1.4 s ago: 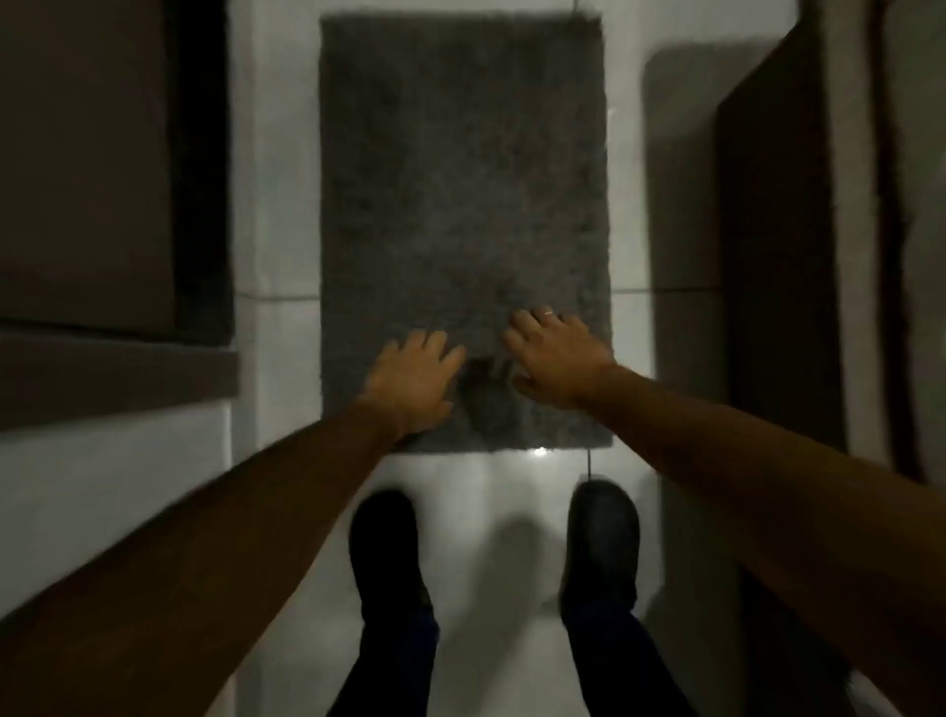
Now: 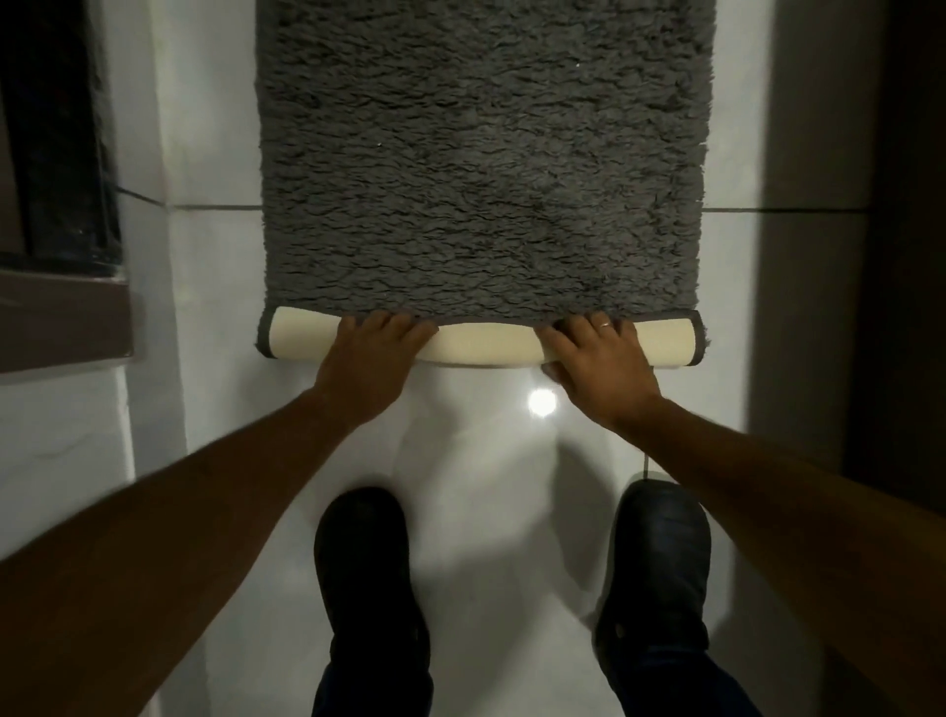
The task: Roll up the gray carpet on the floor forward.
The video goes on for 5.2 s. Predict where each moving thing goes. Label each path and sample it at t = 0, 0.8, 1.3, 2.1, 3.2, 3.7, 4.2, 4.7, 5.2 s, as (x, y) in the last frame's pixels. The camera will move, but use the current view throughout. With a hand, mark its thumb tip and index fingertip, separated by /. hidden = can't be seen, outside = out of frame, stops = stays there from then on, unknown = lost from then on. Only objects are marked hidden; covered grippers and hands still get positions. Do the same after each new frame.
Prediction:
gray shaggy carpet with cream backing: (483, 185) (485, 174) (488, 163) (488, 153) (489, 182) (493, 291) (484, 254) (483, 322) (483, 324)
left hand: (408, 360)/(424, 323) (410, 379)/(406, 301) (424, 372)/(422, 343) (416, 317)/(411, 266) (412, 323)/(404, 262) (421, 402)/(415, 321) (430, 344)/(381, 221) (402, 365)/(418, 280) (407, 354)/(420, 277)
right hand: (556, 364)/(554, 327) (538, 346)/(566, 295) (559, 365)/(577, 323) (563, 305)/(571, 251) (556, 324)/(584, 243) (573, 370)/(584, 307) (534, 321)/(561, 209) (541, 370)/(556, 306) (433, 334)/(455, 281)

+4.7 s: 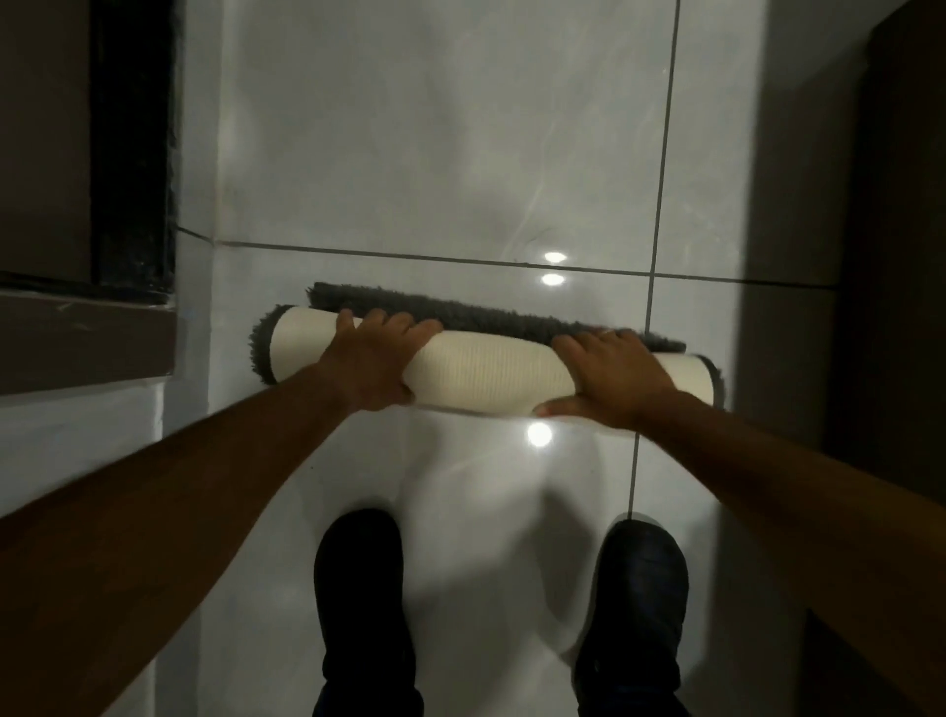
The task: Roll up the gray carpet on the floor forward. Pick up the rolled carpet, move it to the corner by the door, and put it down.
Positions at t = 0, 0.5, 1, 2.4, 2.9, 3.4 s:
right hand: (537, 412)/(554, 354) (443, 373)/(465, 324) (428, 401)/(450, 341) unknown

